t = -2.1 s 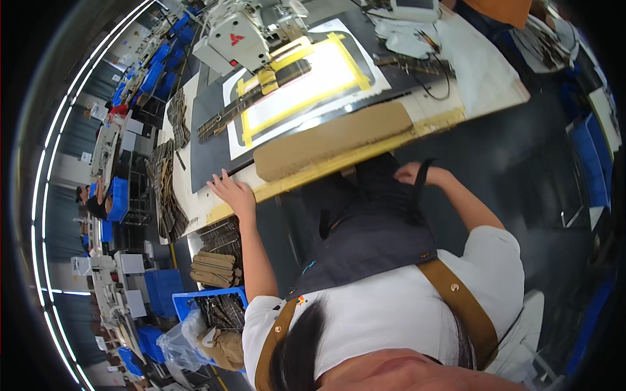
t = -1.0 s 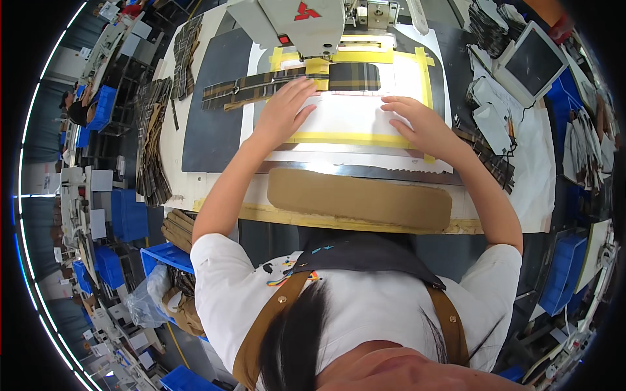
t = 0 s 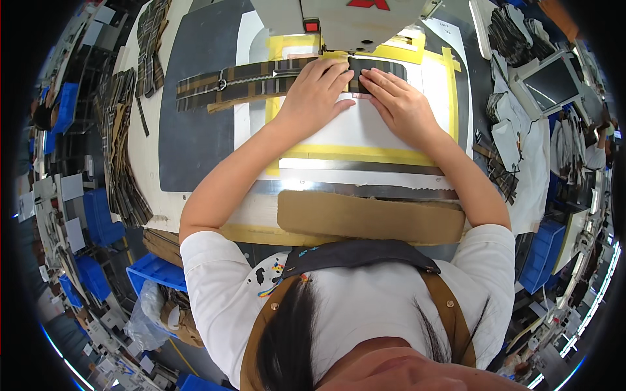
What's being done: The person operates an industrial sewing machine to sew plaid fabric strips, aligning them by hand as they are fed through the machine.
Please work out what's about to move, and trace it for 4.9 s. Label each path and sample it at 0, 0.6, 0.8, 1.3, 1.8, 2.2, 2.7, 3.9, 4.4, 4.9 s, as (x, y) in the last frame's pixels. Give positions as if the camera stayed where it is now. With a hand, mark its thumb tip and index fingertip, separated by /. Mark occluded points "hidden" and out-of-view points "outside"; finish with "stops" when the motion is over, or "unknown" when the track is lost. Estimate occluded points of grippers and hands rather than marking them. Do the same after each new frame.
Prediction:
left hand: (351, 103)/(353, 73) (350, 105)/(352, 75) (350, 104)/(351, 74) (350, 105)/(347, 76) (352, 104)/(348, 75) (337, 92)/(349, 75) (341, 95)/(347, 80) (325, 93)/(350, 80) stops
right hand: (375, 97)/(367, 80) (391, 75)/(398, 62) (401, 75)/(397, 60) (403, 74)/(398, 72) (387, 87)/(377, 73) (390, 95)/(381, 80) (394, 83)/(410, 83) (411, 76)/(409, 69) (397, 101)/(383, 83) (388, 94)/(381, 78)

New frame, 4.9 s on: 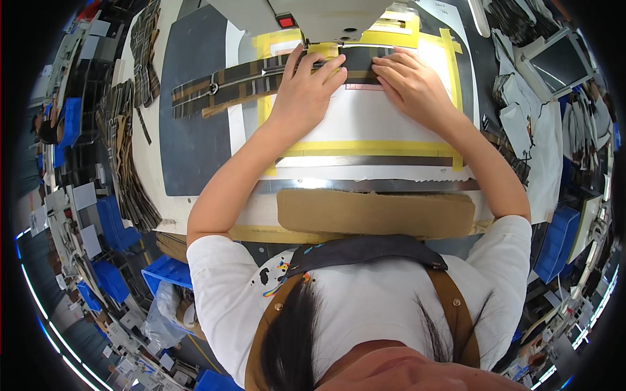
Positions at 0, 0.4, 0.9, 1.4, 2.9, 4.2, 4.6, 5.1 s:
left hand: (324, 86)/(343, 73) (328, 87)/(339, 77) (327, 88)/(340, 77) (325, 87)/(340, 74) (324, 89)/(345, 76) (329, 87)/(346, 72) (349, 96)/(350, 75) (351, 100)/(347, 79)
right hand: (385, 80)/(376, 64) (359, 79)/(350, 58) (367, 79)/(348, 58) (372, 75)/(350, 56) (408, 95)/(391, 73) (365, 120)/(360, 70) (364, 101)/(366, 62) (360, 82)/(346, 58)

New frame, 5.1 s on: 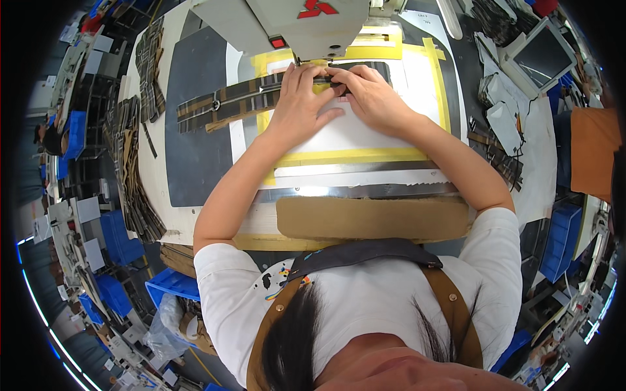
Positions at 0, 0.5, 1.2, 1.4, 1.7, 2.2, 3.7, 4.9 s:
left hand: (341, 112)/(337, 93) (339, 112)/(336, 93) (329, 101)/(338, 83) (320, 95)/(334, 80) (314, 90)/(330, 72) (334, 109)/(338, 85) (336, 106)/(335, 84) (342, 110)/(341, 84)
right hand: (348, 95)/(334, 73) (346, 95)/(335, 70) (367, 95)/(355, 75) (347, 107)/(337, 79) (344, 118)/(332, 88) (377, 127)/(375, 88) (350, 120)/(341, 73) (372, 124)/(364, 77)

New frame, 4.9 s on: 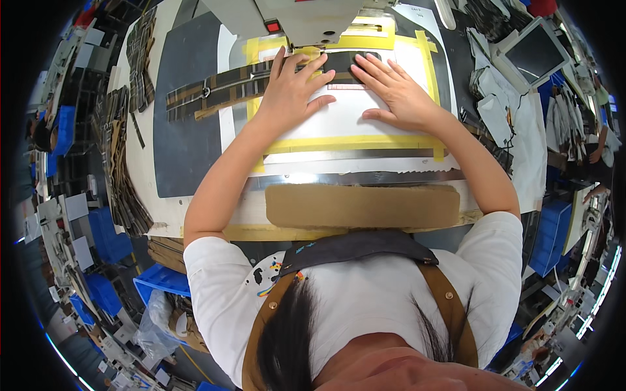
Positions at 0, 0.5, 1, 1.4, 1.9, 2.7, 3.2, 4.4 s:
left hand: (333, 99)/(332, 74) (336, 101)/(331, 75) (314, 98)/(312, 72) (303, 92)/(300, 69) (302, 90)/(298, 70) (303, 90)/(295, 67) (297, 89)/(294, 65) (310, 99)/(310, 70)
right hand: (363, 113)/(355, 66) (356, 107)/(348, 59) (345, 114)/(336, 67) (348, 111)/(340, 68) (349, 107)/(339, 67) unknown

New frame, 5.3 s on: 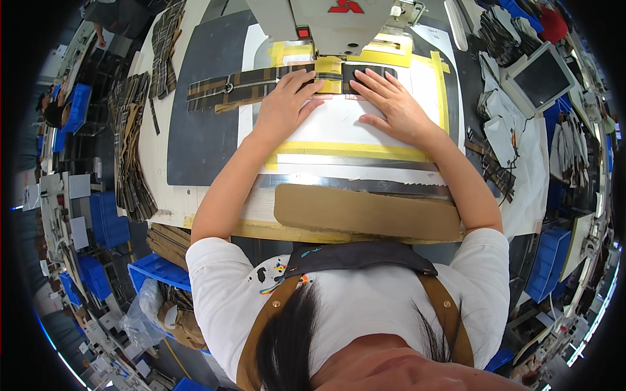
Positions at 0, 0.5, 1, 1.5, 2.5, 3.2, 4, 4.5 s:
plaid fabric strip with zipper and metal ring: (292, 81) (292, 80) (292, 81) (292, 80) (292, 73) (292, 68) (293, 58) (294, 55)
left hand: (318, 102)/(321, 82) (320, 102)/(321, 83) (320, 103)/(320, 84) (319, 103)/(321, 83) (316, 97)/(321, 75) (313, 92)/(319, 69) (306, 89)/(304, 63) (302, 83)/(298, 59)

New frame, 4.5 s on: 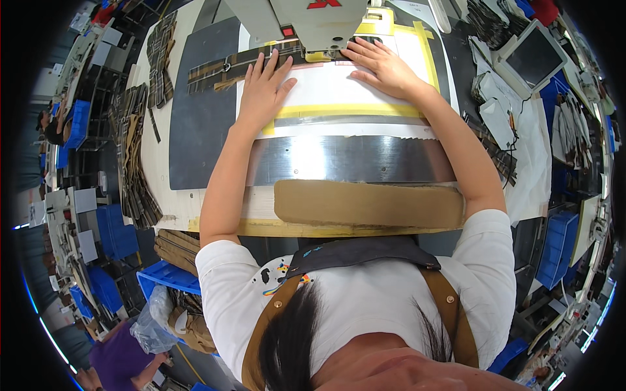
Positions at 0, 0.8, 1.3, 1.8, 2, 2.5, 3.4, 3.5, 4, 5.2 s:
yellow slotted template flap: (374, 20) (374, 20) (374, 20) (374, 20) (372, 29) (372, 58) stops
left hand: (296, 81)/(290, 59) (292, 82)/(288, 61) (286, 82)/(284, 74) (368, 115)/(361, 77) (368, 114)/(359, 78) (366, 111)/(361, 89) (275, 87)/(270, 72) (275, 87)/(270, 72) (303, 89)/(307, 74) (301, 80)/(321, 60)
right hand: (352, 73)/(344, 49) (351, 76)/(344, 49) (359, 91)/(352, 60) (366, 82)/(356, 59) (370, 47)/(367, 32) (373, 80)/(372, 61) (368, 92)/(373, 66) (368, 93)/(372, 67) unknown

